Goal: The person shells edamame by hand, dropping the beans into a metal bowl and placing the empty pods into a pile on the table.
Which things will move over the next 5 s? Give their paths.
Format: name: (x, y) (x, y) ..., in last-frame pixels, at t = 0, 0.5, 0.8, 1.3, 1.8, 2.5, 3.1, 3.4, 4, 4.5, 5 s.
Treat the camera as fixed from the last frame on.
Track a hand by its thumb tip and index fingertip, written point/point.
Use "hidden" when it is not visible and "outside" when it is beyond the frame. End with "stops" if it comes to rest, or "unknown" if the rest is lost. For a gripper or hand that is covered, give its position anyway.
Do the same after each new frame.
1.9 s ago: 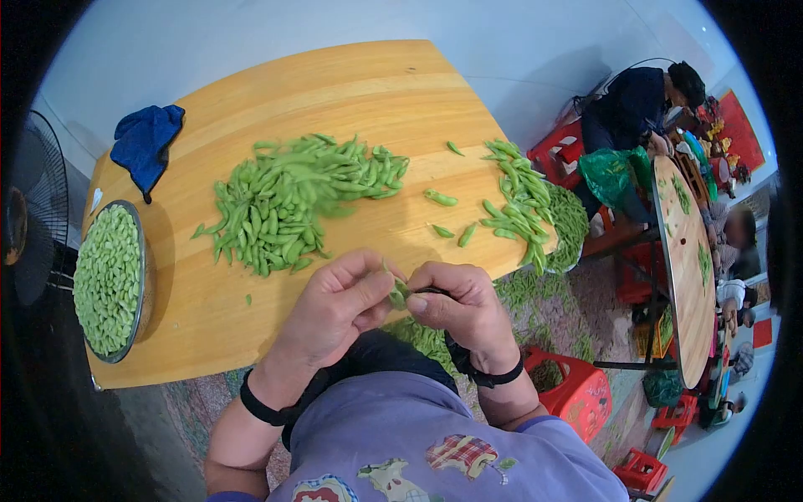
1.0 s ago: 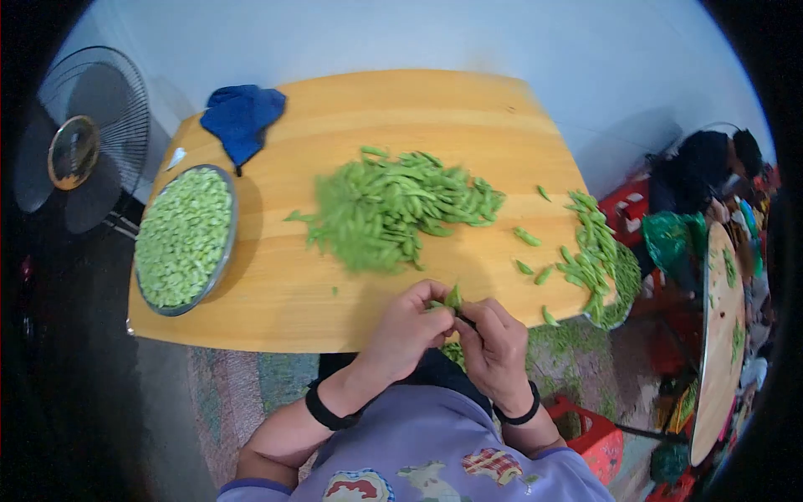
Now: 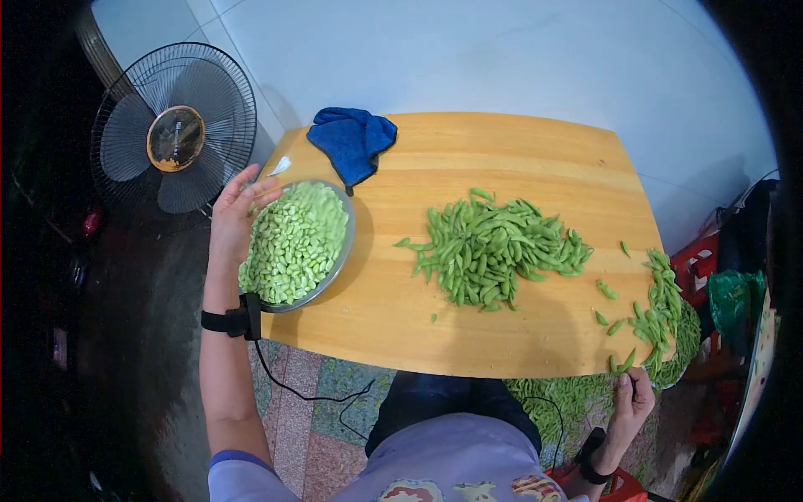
long green edamame pod: hidden hidden hidden (575, 301) (588, 331) (585, 342) (588, 353) (582, 351) (580, 358) (568, 392) (572, 363)
small black shelling blade: (622, 398) (647, 411) (601, 413) (621, 362) (599, 352) (595, 357) (599, 368) (592, 368) (591, 373) (589, 379) (587, 385)
left hand: (256, 191)/(263, 172) (252, 179)/(263, 169) (556, 228)/(558, 219) (583, 265)/(583, 268) (602, 313)/(595, 304) (603, 330)/(598, 323) (596, 334)/(592, 329) (596, 336)/(596, 329) (594, 337)/(594, 331) (589, 363)/(584, 358) (576, 371)/(566, 366)
right hand: (625, 377)/(620, 378) (633, 414)/(645, 387) (590, 419)/(595, 407) (607, 366)/(613, 350) (586, 359)/(589, 342) (580, 364)/(586, 358) (585, 376)/(587, 356) (580, 377)/(586, 366) (578, 381)/(582, 366) (572, 398)/(565, 391) (570, 389)/(575, 382)

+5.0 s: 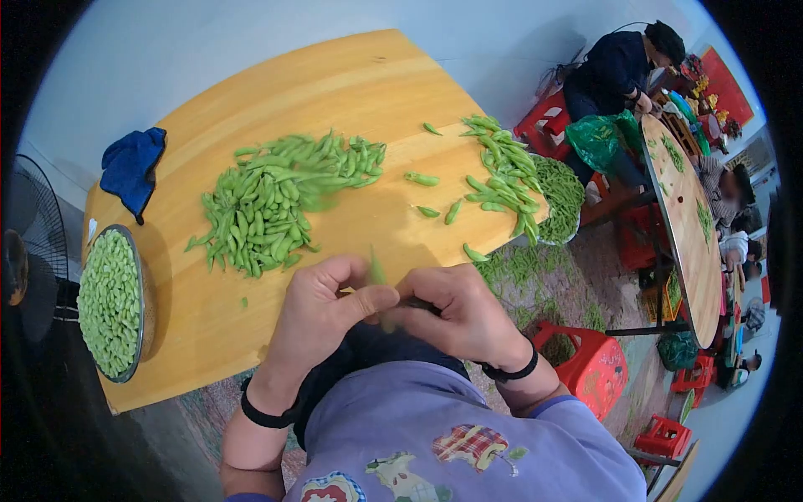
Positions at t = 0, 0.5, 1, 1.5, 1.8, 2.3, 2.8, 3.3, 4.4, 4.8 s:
long green edamame pod: (380, 286) (395, 308) (393, 291) (379, 248) (358, 240) (359, 237) (362, 208) stops
small black shelling blade: (418, 304) (425, 297) (418, 304) (398, 257) (377, 232) (384, 227) (387, 214) (387, 203) (397, 212) (396, 235)
left hand: (392, 294)/(378, 293) (384, 303)/(388, 300) (381, 302)/(384, 268) (369, 258)/(364, 241) (347, 239)/(345, 230) (344, 235)/(345, 223) (349, 246)/(342, 237) (351, 225)/(362, 236) (346, 236)/(358, 232) (354, 249)/(355, 256)
right hand: (394, 319)/(400, 306) (419, 309)/(411, 312) (405, 312)/(411, 304) (388, 265)/(397, 262) (366, 244)/(370, 244) (367, 239)/(375, 246) (369, 221)/(373, 229) (373, 211)/(373, 216) (375, 216)/(374, 217) (375, 245)/(372, 243)

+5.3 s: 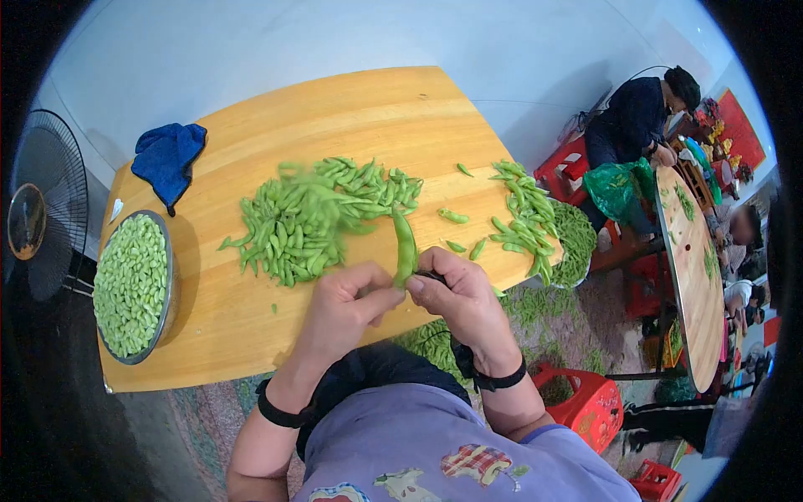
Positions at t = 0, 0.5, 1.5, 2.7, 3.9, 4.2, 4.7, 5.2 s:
long green edamame pod: (404, 247) (417, 287) (415, 343) (417, 292) (409, 297) (395, 305) (475, 291) hidden
small black shelling blade: (430, 276) (440, 305) (441, 365) (436, 318) (430, 329) (454, 324) (490, 316) (496, 316)
left hand: (394, 292)/(391, 298) (394, 317)/(417, 326) (423, 367)/(436, 380) (395, 317)/(400, 308) (390, 318)/(393, 313) (379, 315)/(387, 301) (355, 309)/(363, 305) (303, 261)/(306, 254)
right hand: (413, 285)/(414, 283) (422, 316)/(422, 311) (441, 376)/(433, 362) (417, 322)/(417, 322) (408, 336)/(410, 332) (395, 342)/(400, 334) (473, 323)/(474, 311) (487, 327)/(485, 304)

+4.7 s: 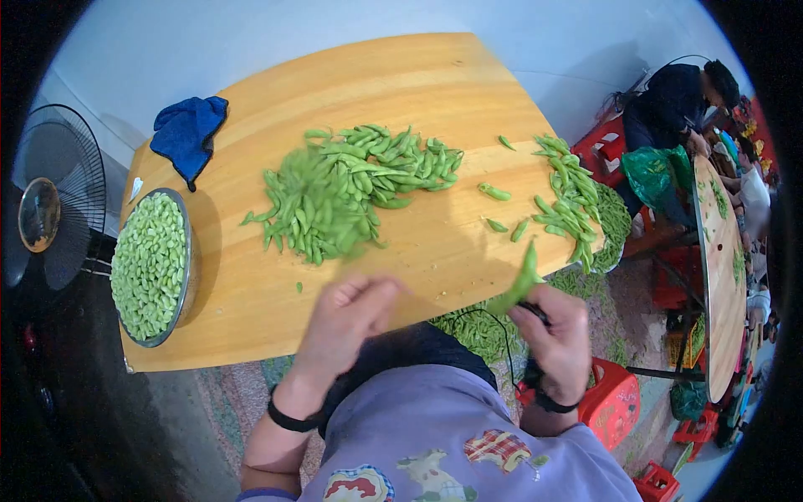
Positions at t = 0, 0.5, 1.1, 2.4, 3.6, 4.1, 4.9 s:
green edamame pod: hidden hidden (356, 234) (405, 302) (397, 230) (389, 204) (434, 228)
small black shelling blade: (533, 310) (541, 311) (424, 255) hidden (390, 249) (356, 223) (441, 232)
left hand: (388, 295)/(396, 291) (332, 239)/(334, 231) (337, 200)/(336, 201) (376, 270)/(388, 261) (360, 213)/(373, 214) (327, 218)/(336, 222) (335, 226)/(340, 228)
right hand: (515, 315)/(516, 303) (531, 323)/(529, 297) (401, 270)/(398, 253) (418, 303)/(406, 300) (385, 249)/(403, 259) (336, 221)/(338, 218) (418, 237)/(423, 242)

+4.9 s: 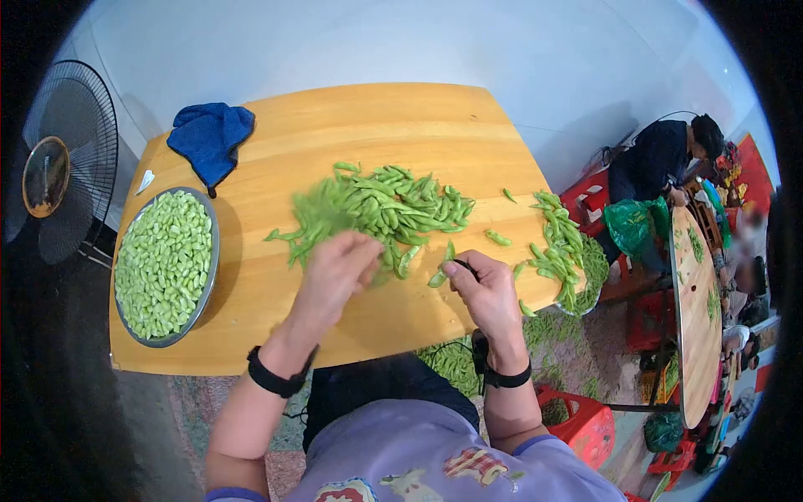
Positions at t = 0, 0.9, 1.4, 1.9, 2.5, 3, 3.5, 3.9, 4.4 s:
green edamame pod: (443, 265) (467, 277) (480, 284) stops
small black shelling blade: (465, 267) (469, 275) (459, 305) (442, 290) (538, 288) (530, 291) (521, 294) (513, 296) (501, 280)
left hand: (379, 253)/(381, 256) (454, 262)/(447, 260) (446, 283)/(441, 283) (405, 274)/(413, 287) (365, 391)/(364, 383) (369, 391)/(368, 389) (102, 240)/(103, 238) (106, 246)/(102, 227) (342, 250)/(348, 238)
right hand: (448, 269)/(449, 275) (456, 281)/(458, 269) (444, 308)/(445, 303) (427, 291)/(424, 290) (528, 288)/(534, 272) (502, 292)/(497, 275) (502, 294)/(496, 283) (506, 297)/(500, 286) (491, 282)/(491, 273)

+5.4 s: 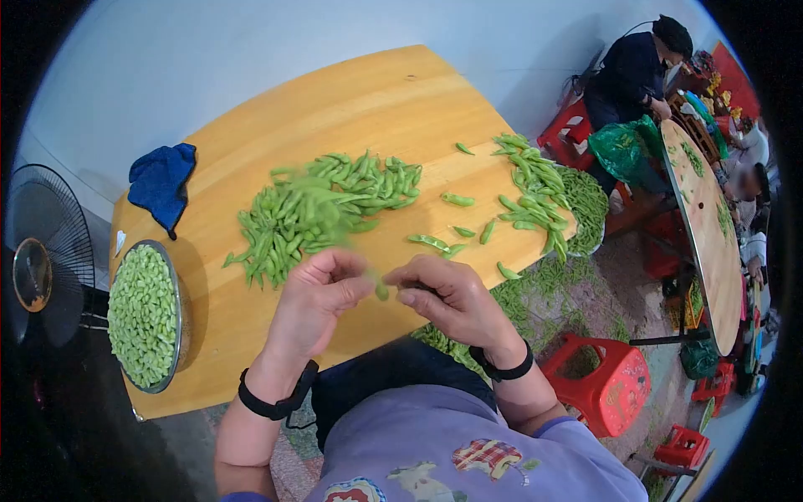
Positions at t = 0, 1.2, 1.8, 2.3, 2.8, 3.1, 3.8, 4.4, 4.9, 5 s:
green edamame pod: (380, 287) (412, 298) (422, 307) (430, 314) (427, 293) (426, 281) (410, 292) (398, 302) (420, 260) (420, 260)
small black shelling blade: (420, 287) (438, 304) (439, 301) (447, 294) (448, 286) (450, 271) (437, 300) (423, 311) (471, 280) (488, 272)
left hand: (367, 280)/(365, 266) (411, 297)/(411, 291) (418, 288)/(421, 290) (425, 288)/(423, 288) (423, 271)/(424, 278) (413, 266)/(419, 273) (408, 285)/(407, 282) (400, 306)/(405, 291) (330, 281)/(332, 278) (289, 253)/(285, 249)
right hand: (402, 296)/(394, 281) (417, 319)/(419, 314) (421, 311)/(432, 308) (443, 305)/(435, 308) (435, 292)/(444, 288) (434, 287)/(438, 292) (421, 305)/(421, 301) (411, 314)/(416, 309) (457, 286)/(466, 244) (469, 279)/(482, 232)

